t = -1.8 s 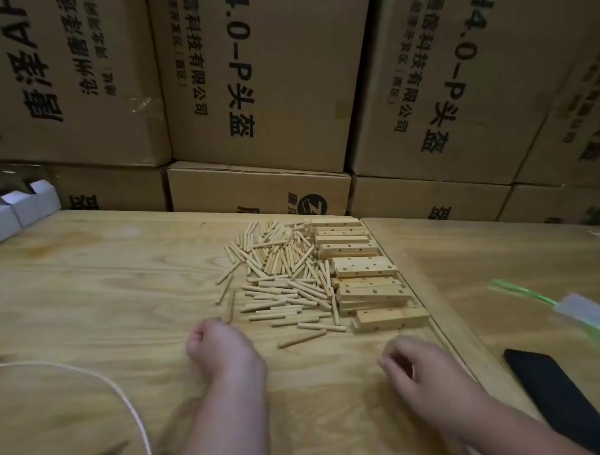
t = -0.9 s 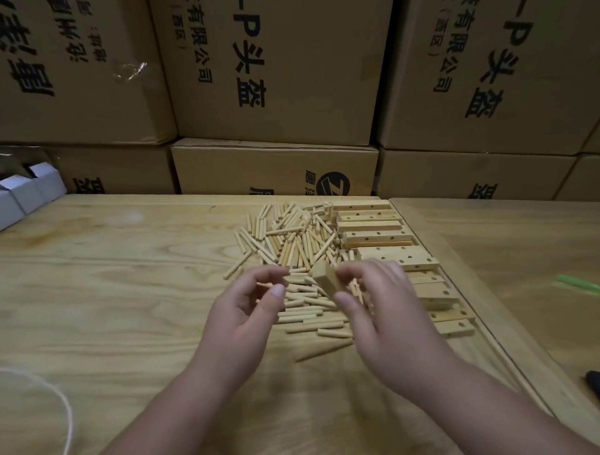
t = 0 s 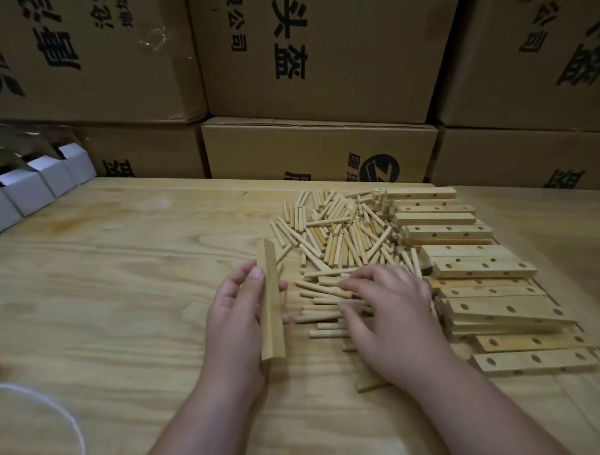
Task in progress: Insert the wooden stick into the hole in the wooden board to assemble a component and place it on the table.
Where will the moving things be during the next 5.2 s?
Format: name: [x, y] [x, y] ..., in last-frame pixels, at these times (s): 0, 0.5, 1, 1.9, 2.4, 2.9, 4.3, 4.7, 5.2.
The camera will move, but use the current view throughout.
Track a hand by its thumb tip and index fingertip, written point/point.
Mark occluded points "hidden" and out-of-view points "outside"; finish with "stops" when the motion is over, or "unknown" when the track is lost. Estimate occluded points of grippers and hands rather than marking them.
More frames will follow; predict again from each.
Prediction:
wooden board with holes: [271, 300] [273, 301] [287, 304] [282, 322] [280, 331] [285, 347] [296, 355] [297, 334] [296, 317]
thin wooden stick: [321, 318] [330, 315] [347, 274] [337, 277] [337, 274] [335, 283] [333, 288] [339, 281] [340, 261]
left hand: [259, 270]/[261, 262] [270, 272]/[272, 262] [275, 277]/[288, 263] [284, 270]/[303, 283] [291, 280]/[300, 284] [284, 274]/[314, 302] [286, 268]/[310, 308] [305, 287]/[317, 321] [293, 271]/[316, 294]
right hand: [339, 306]/[335, 286] [334, 312]/[334, 309] [352, 282]/[348, 275] [339, 283]/[335, 276] [342, 277]/[332, 272] [327, 289]/[321, 282] [331, 273]/[330, 295] [337, 279]/[341, 292] [361, 241]/[354, 252]

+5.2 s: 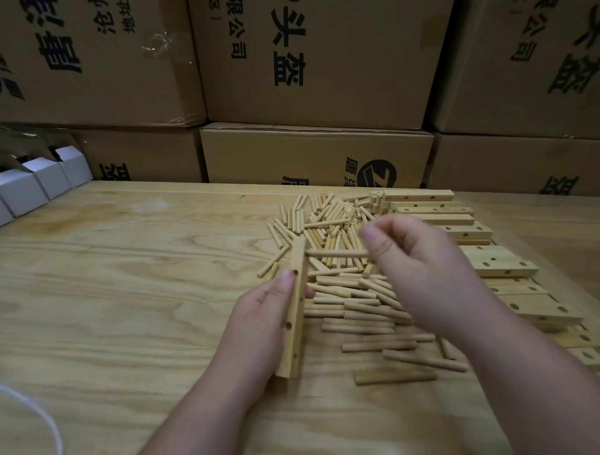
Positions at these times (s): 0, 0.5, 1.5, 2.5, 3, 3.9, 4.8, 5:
wooden board with holes: [293, 308] [280, 296] [283, 294] [272, 287] [289, 296] [291, 299] [241, 287] [241, 285]
thin wooden stick: [339, 253] [305, 228] [309, 227] [288, 214] [331, 233] [323, 234] [232, 211] [242, 210]
thin wooden stick: hidden [323, 289] [335, 297] [310, 279] [334, 280] [329, 285] [253, 246] [263, 249]
thin wooden stick: hidden hidden hidden hidden hidden hidden [305, 287] [292, 300]
left hand: [290, 263]/[314, 289] [263, 258]/[299, 283] [258, 255]/[299, 279] [254, 252]/[288, 271] [279, 260]/[310, 282] [273, 262]/[308, 296] [215, 252]/[258, 268] [212, 249]/[259, 270]
right hand: [361, 230]/[354, 243] [363, 303]/[369, 295] [354, 304]/[359, 296] [335, 285]/[336, 269] [326, 290]/[322, 282] [306, 285]/[309, 253] [334, 254]/[322, 265] [316, 266]/[307, 272]

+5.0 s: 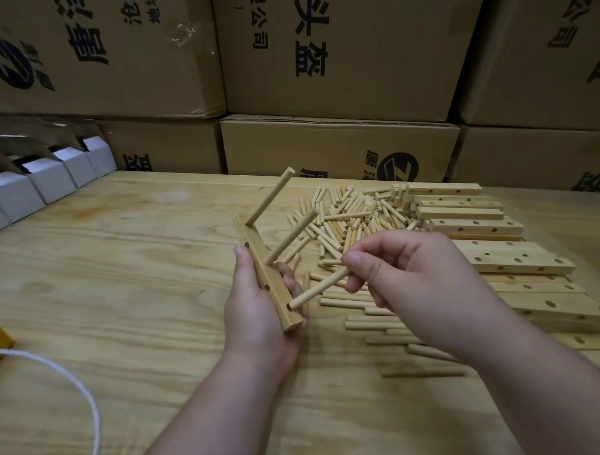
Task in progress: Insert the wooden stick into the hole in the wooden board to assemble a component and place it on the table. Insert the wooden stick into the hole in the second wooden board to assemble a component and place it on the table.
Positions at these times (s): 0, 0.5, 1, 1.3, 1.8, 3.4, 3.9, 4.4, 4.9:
wooden board with holes: [267, 272] [267, 273] [268, 276] [284, 276] [279, 279] [244, 194] [248, 196] [249, 191] [252, 191]
thin wooden stick: [270, 197] [275, 201] [279, 208] [309, 209] [304, 211] [215, 168] [224, 173] [226, 169] [229, 169]
thin wooden stick: [292, 236] [297, 244] [298, 250] [322, 256] [318, 261] [241, 169] [246, 175] [248, 170] [250, 171]
thin wooden stick: [321, 287] [319, 295] [320, 300] [338, 309] [331, 318] [270, 169] [271, 176] [272, 171] [272, 171]
left hand: [239, 236]/[286, 257] [236, 240]/[280, 257] [238, 244]/[278, 262] [260, 246]/[294, 273] [255, 248]/[292, 272] [254, 264]/[238, 247] [245, 267]/[244, 243] unknown
right hand: [346, 255]/[337, 260] [339, 277]/[328, 274] [330, 284]/[332, 295] [325, 313]/[337, 319] [311, 323]/[340, 343] [266, 192]/[270, 194] [270, 197]/[273, 200] [277, 188]/[278, 189] [360, 212]/[363, 234]

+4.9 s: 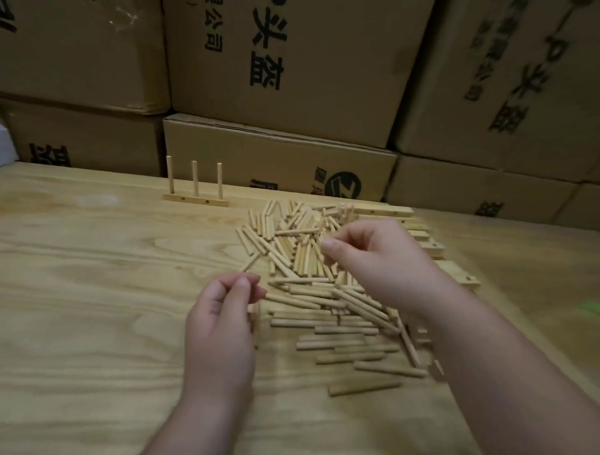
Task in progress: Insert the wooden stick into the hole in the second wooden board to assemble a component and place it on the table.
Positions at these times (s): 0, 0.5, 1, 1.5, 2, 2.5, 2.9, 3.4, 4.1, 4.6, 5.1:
wooden board with holes: [467, 323] [467, 323] [470, 328] [408, 298] [290, 308] [257, 300] [258, 300] [274, 311] [279, 342] [280, 349] [287, 342]
thin wooden stick: hidden hidden hidden hidden hidden hidden hidden hidden [316, 286] [319, 281] [317, 273]
thin wooden stick: hidden hidden hidden hidden hidden hidden hidden hidden [356, 277] [362, 273] [364, 266]
left hand: [239, 281]/[259, 285] [278, 306]/[292, 302] [290, 313]/[297, 301] [303, 304]/[314, 307] [274, 285]/[288, 293] [235, 275]/[266, 278] [237, 274]/[266, 275] [259, 287]/[275, 285] [268, 279]/[284, 288] [269, 282]/[292, 306] [269, 275]/[302, 282]
right hand: [317, 237]/[319, 258] [415, 306]/[408, 297] [427, 331]/[418, 308] [399, 261]/[400, 256] [328, 288]/[328, 289] [328, 341]/[323, 316] [326, 329]/[317, 308] [334, 295]/[324, 298] [326, 280]/[323, 282] [331, 276]/[327, 284] [339, 253]/[336, 241]

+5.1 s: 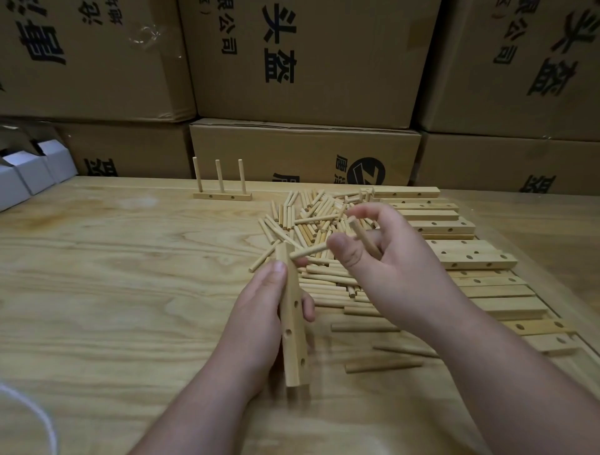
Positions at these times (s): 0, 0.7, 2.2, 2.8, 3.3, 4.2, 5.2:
wooden board with holes: [292, 313] [280, 305] [264, 296] [257, 298] [257, 290] [242, 208] [218, 202]
thin wooden stick: [320, 248] [306, 236] [275, 228] [279, 232] [275, 223] [216, 160] [192, 184]
thin wooden stick: [366, 238] [319, 292] [292, 264] [295, 274] [296, 265] [253, 173] [216, 182]
thin wooden stick: hidden hidden [315, 317] [297, 333] [304, 322] [291, 186] [241, 182]
left hand: [278, 255]/[312, 261] [261, 253]/[298, 252] [234, 251]/[268, 249] [227, 254]/[263, 252] [233, 250]/[250, 243] [215, 263]/[200, 247] [226, 275]/[213, 257]
right hand: [337, 225]/[339, 217] [305, 296]/[301, 295] [297, 321]/[304, 324] [287, 323]/[299, 341] [285, 305]/[292, 302] [278, 224]/[281, 225] [248, 199]/[246, 205]

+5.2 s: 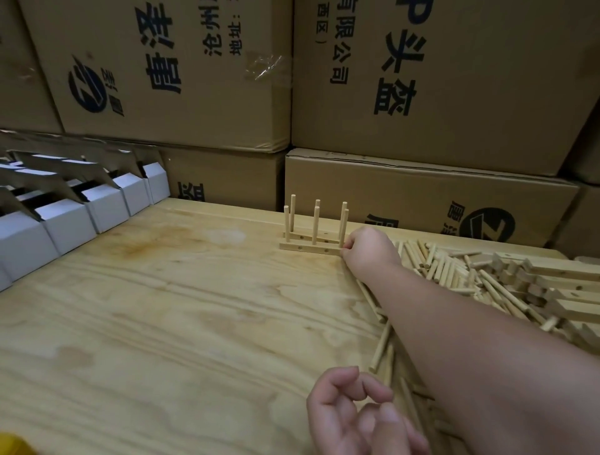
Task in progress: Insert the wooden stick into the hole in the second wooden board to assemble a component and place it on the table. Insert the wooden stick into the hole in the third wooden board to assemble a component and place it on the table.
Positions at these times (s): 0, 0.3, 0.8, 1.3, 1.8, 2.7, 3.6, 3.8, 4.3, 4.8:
wooden board with holes: [313, 248] [312, 244] [314, 243] [325, 251] stops
wooden board with holes: outside outside outside outside outside outside [432, 424] [439, 427] [454, 438] [447, 433]
thin wooden stick: [287, 224] [287, 220] [290, 217] [301, 224] stops
left hand: [375, 404]/[346, 359] [375, 406]/[349, 373] [396, 416]/[393, 411] [403, 415]/[453, 431] [472, 420]/[451, 435] [482, 429]/[466, 444] [439, 390]/[442, 384] [406, 380]/[457, 372] [433, 397]/[472, 397] [434, 397]/[449, 385]
right hand: [347, 248]/[345, 256] [345, 246]/[342, 255] [349, 244]/[344, 251] [503, 436]/[510, 450] outside outside [542, 446]/[518, 387] outside/[500, 426] outside/[505, 445] outside/[497, 439]

